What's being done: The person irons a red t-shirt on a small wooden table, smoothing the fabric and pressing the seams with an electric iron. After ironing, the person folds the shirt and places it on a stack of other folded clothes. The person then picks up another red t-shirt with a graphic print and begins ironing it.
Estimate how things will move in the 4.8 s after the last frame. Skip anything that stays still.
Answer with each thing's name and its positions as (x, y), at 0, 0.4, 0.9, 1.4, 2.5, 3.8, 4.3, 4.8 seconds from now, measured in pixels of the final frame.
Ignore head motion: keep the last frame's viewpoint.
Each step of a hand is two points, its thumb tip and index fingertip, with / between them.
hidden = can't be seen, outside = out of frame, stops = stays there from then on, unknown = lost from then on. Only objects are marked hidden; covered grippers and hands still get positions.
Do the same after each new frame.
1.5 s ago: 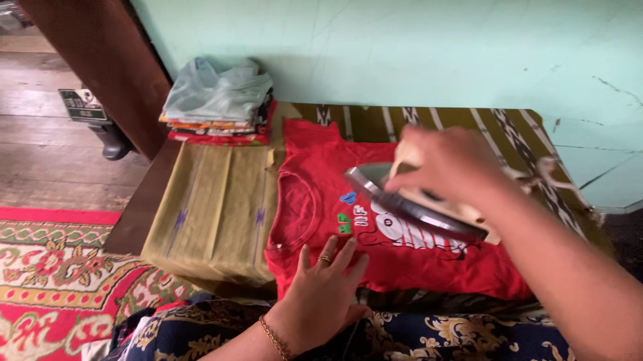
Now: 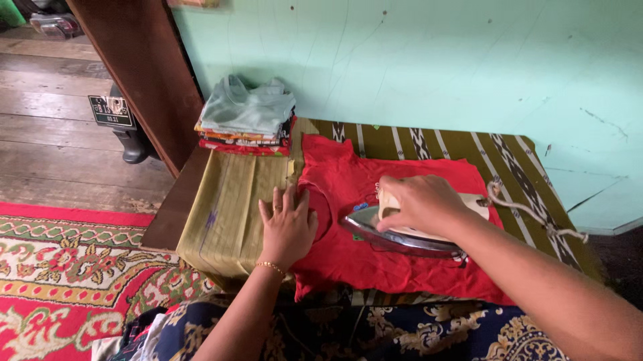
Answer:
cream electric iron: (414, 223) (390, 191) (376, 177) (426, 182) (357, 217) (433, 231) (436, 216) (451, 202)
left hand: (315, 214)/(304, 190) (315, 217)/(303, 191) (316, 217)/(299, 190) (325, 216)/(299, 190) (299, 228)/(293, 218) (301, 228)/(300, 211) (372, 198)/(360, 175) (380, 203)/(362, 178)
right hand: (379, 229)/(387, 189) (355, 189)/(369, 160) (344, 179)/(354, 152) (394, 172)/(412, 143) (323, 213)/(337, 183) (399, 227)/(419, 197) (401, 191)/(423, 169) (420, 174)/(441, 161)

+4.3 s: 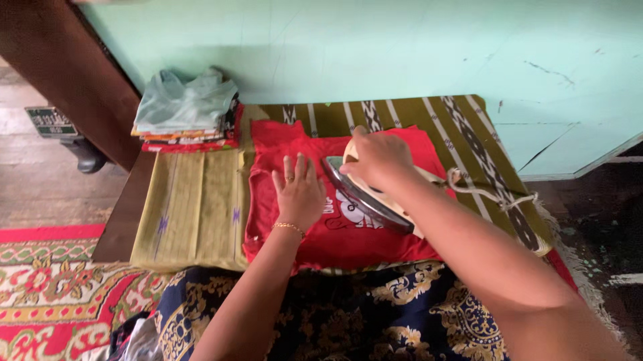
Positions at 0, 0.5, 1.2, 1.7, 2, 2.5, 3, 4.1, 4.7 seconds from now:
cream electric iron: (378, 191) (397, 173) (443, 167) (413, 175) (384, 189) (370, 160) (393, 196) (421, 185) (359, 156)
left hand: (321, 180)/(308, 158) (330, 184)/(310, 160) (330, 183)/(311, 159) (323, 182)/(303, 159) (324, 192)/(298, 169) (324, 192)/(298, 168) (324, 193)/(299, 169) (342, 200)/(327, 177) (375, 227)/(376, 202)
right hand: (341, 170)/(361, 145) (363, 150)/(384, 133) (413, 143)/(444, 126) (376, 160)/(397, 141) (351, 180)/(364, 153) (339, 149)/(355, 126) (360, 190)/(379, 166) (387, 183)/(401, 154) (328, 159)/(337, 131)

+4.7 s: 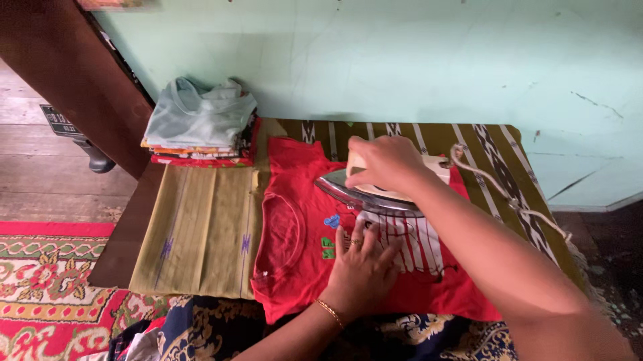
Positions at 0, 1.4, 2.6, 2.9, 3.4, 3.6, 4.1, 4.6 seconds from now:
cream electric iron: (382, 186) (424, 155) (321, 148) (323, 153) (318, 149) (316, 145) (339, 166) (332, 178)
right hand: (348, 186)/(359, 155) (389, 142)/(416, 113) (294, 148)/(300, 120) (297, 154)/(300, 125) (291, 151)/(294, 121) (288, 147)/(294, 119) (310, 171)/(316, 140) (306, 184)/(309, 151)

